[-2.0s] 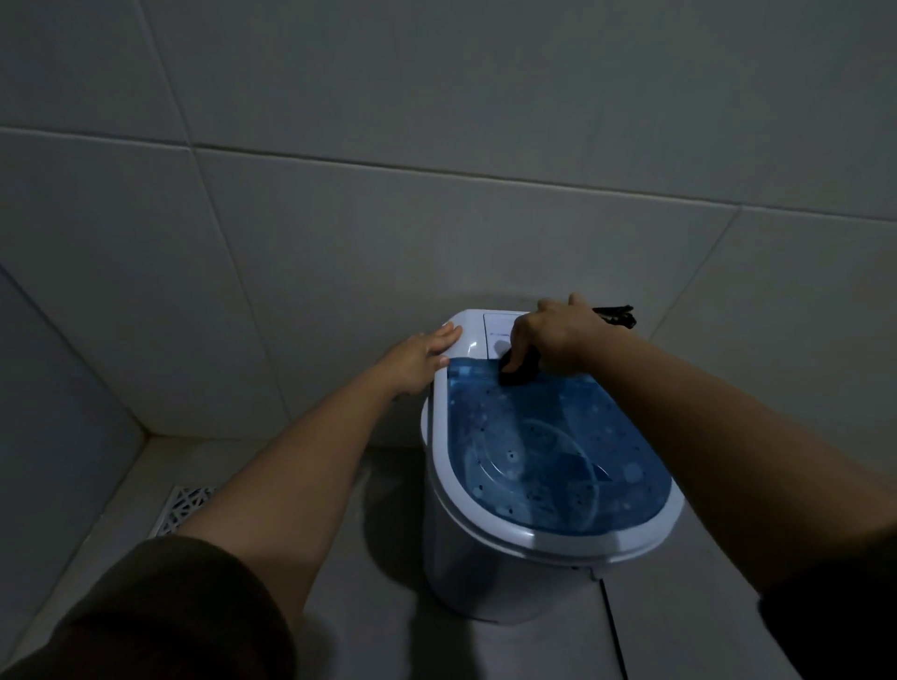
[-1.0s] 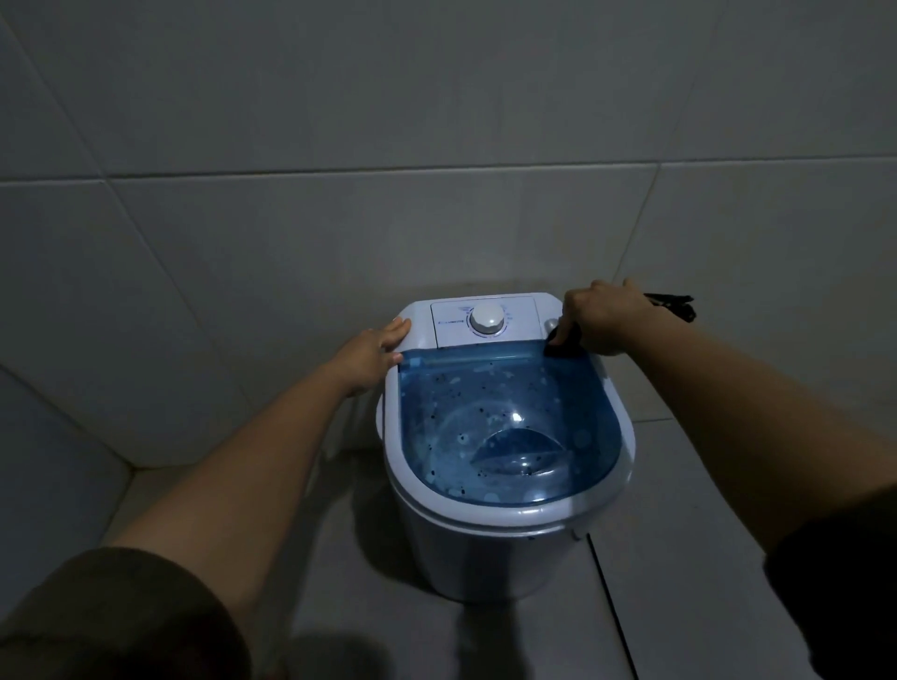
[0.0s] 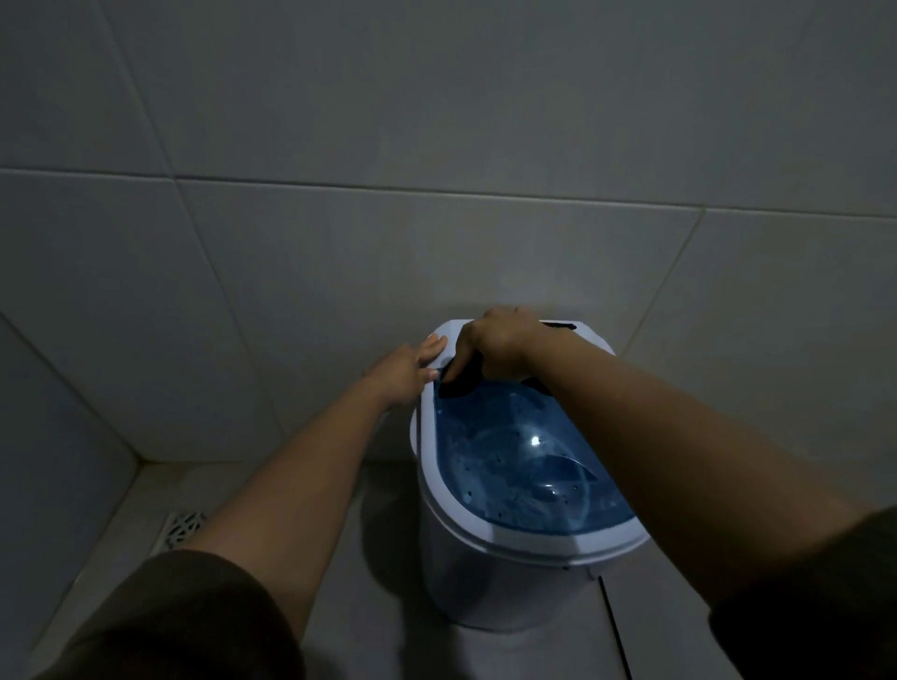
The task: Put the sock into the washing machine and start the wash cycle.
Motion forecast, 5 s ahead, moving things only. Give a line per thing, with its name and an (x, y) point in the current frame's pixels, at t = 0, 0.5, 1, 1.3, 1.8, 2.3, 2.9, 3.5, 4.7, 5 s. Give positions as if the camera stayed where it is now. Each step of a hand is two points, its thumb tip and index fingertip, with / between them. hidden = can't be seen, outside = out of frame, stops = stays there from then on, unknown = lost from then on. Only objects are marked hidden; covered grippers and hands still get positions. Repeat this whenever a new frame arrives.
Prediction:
dark plaid sock: (465, 381) (485, 396) (551, 394) (605, 398) (643, 403) (505, 371) (455, 405) (500, 412) (633, 419) (666, 426)
left hand: (436, 371)/(442, 336) (436, 371)/(442, 336) (434, 369)/(441, 336) (435, 369)/(440, 336) (435, 369)/(440, 336) (434, 370)/(440, 336) (436, 371)/(445, 335) (443, 369)/(441, 333) (450, 386)/(438, 337) (453, 385)/(441, 337)
right hand: (475, 362)/(438, 372) (490, 379)/(465, 396) (564, 374)/(533, 390) (611, 387)/(587, 396) (647, 395)/(626, 401) (518, 355)/(479, 366) (467, 383)/(431, 404) (507, 395)/(480, 410) (628, 414)/(619, 420) (670, 416)/(645, 418)

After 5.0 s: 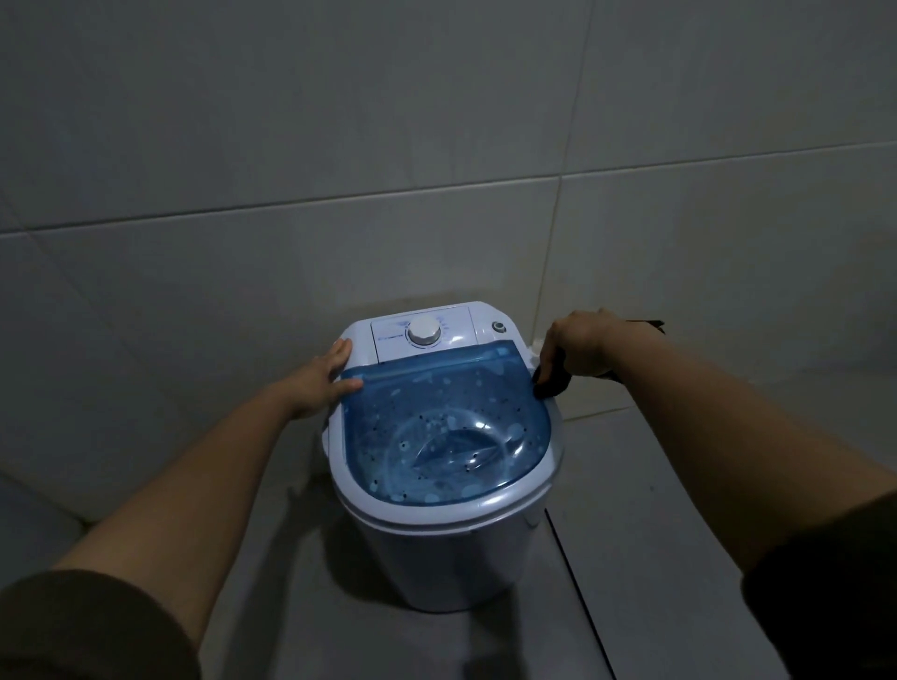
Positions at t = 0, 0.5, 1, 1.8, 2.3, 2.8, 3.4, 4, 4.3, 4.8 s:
dark plaid sock: (555, 381) (408, 383) (360, 418) (411, 419) (454, 409) (521, 397) (525, 388) (373, 431) (364, 440) (395, 441)
right hand: (556, 371)/(538, 378) (423, 357)/(382, 382) (363, 401)/(335, 418) (412, 403)/(390, 418) (457, 386)/(433, 410) (515, 385)/(504, 391) (520, 375)/(507, 382) (361, 423)/(351, 410) (353, 429)/(336, 411) (383, 430)/(371, 426)

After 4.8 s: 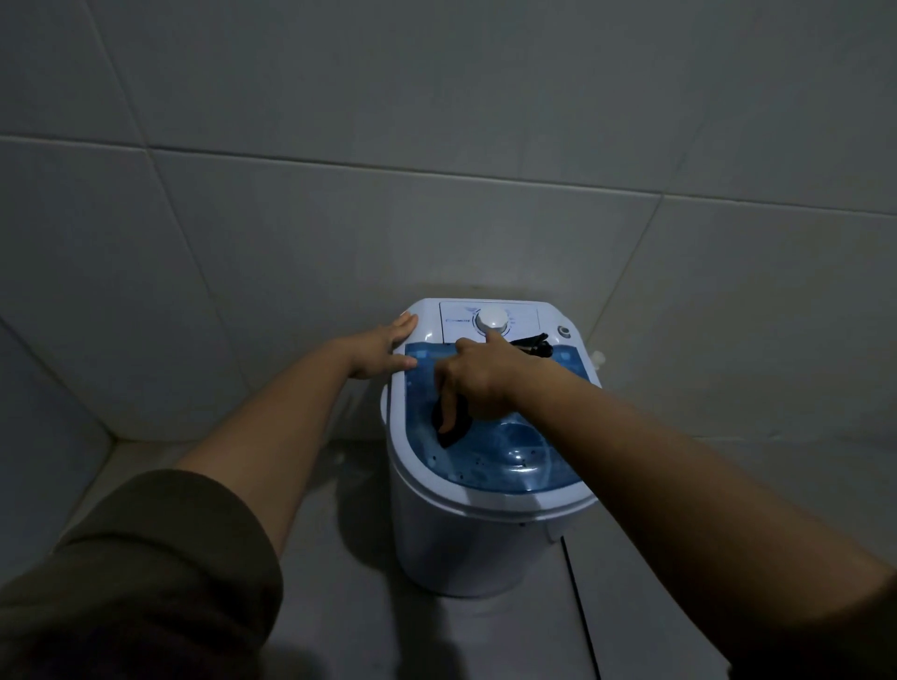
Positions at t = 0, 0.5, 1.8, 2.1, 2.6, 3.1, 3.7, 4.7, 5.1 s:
dark plaid sock: (458, 423) (495, 425) (597, 422) (598, 417) (465, 426) (444, 443) (486, 467) (608, 467) (604, 425)
left hand: (414, 365)/(412, 315) (415, 364)/(413, 315) (414, 365)/(411, 317) (415, 363)/(411, 321) (420, 394)/(419, 346) stops
right hand: (451, 411)/(435, 404) (493, 410)/(475, 397) (590, 413)/(578, 404) (586, 412)/(577, 403) (461, 417)/(440, 410) (452, 431)/(431, 401) (486, 453)/(462, 425) (599, 457)/(585, 444) (607, 420)/(582, 401)

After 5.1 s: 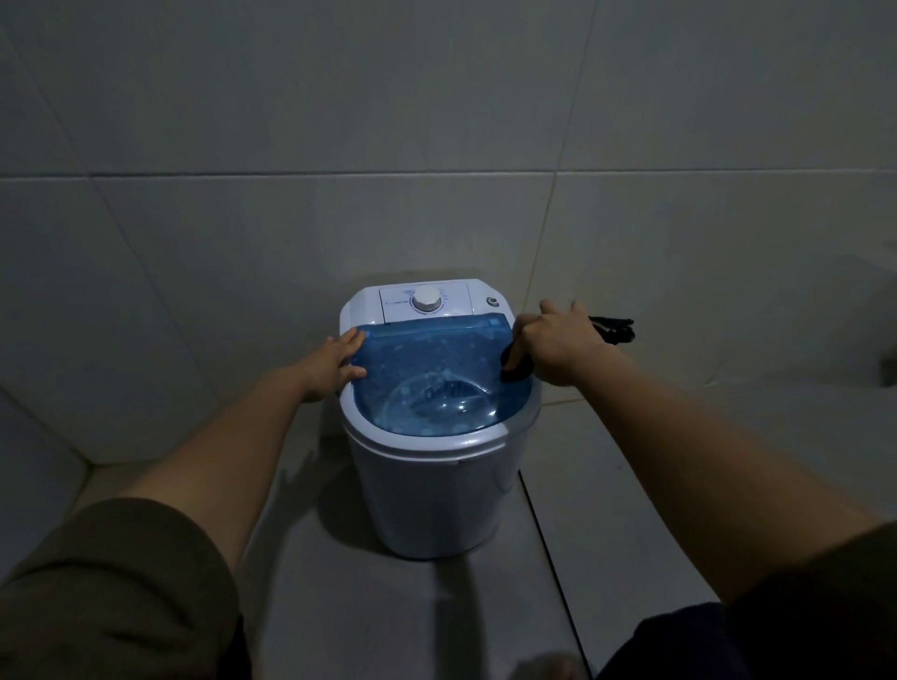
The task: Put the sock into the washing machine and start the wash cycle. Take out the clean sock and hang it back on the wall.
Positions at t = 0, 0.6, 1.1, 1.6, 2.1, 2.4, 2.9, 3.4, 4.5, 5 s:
dark plaid sock: (520, 367) (490, 393) (499, 332) (429, 389) (466, 388) (467, 381) (461, 354) (422, 326) (393, 193) outside
left hand: (364, 370)/(361, 330) (365, 369)/(360, 329) (366, 369)/(363, 329) (367, 370)/(363, 330) (365, 369)/(364, 329) (366, 368)/(365, 329) (398, 312)/(408, 311) (387, 258)/(385, 243) (375, 141)/(374, 146) outside
right hand: (520, 361)/(502, 351) (487, 387)/(472, 379) (438, 370)/(406, 350) (435, 380)/(403, 380) (470, 372)/(441, 379) (477, 373)/(448, 361) (452, 328)/(440, 310) (397, 290)/(420, 263) (418, 134)/(417, 138) outside

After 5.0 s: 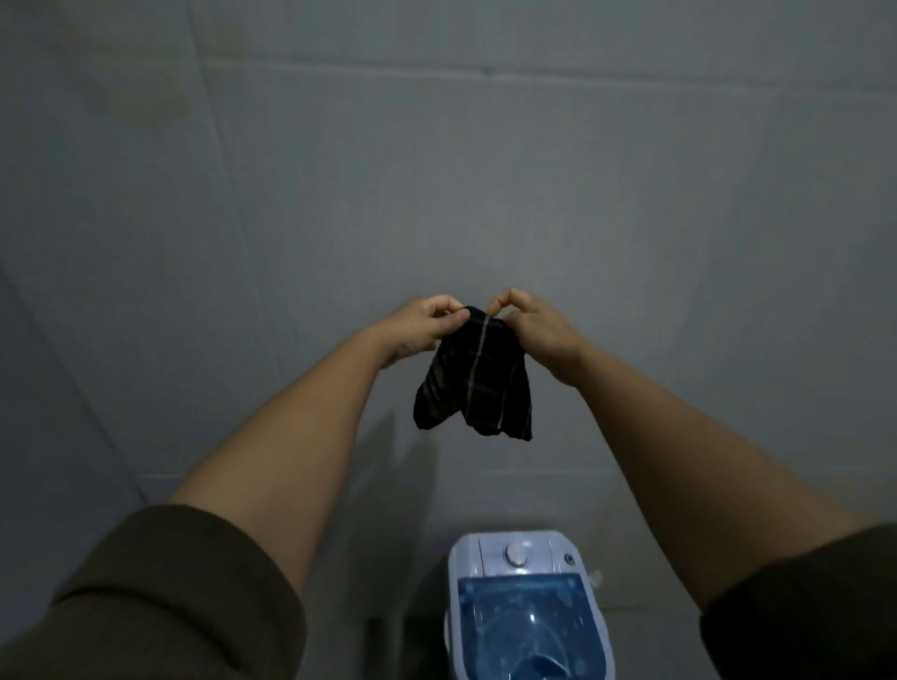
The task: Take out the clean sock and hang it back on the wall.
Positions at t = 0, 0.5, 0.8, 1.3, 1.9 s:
dark plaid sock: (476, 374) (247, 26) outside outside (116, 33)
left hand: (469, 315)/(469, 326) outside outside outside outside
right hand: (509, 323)/(491, 321) outside outside outside outside

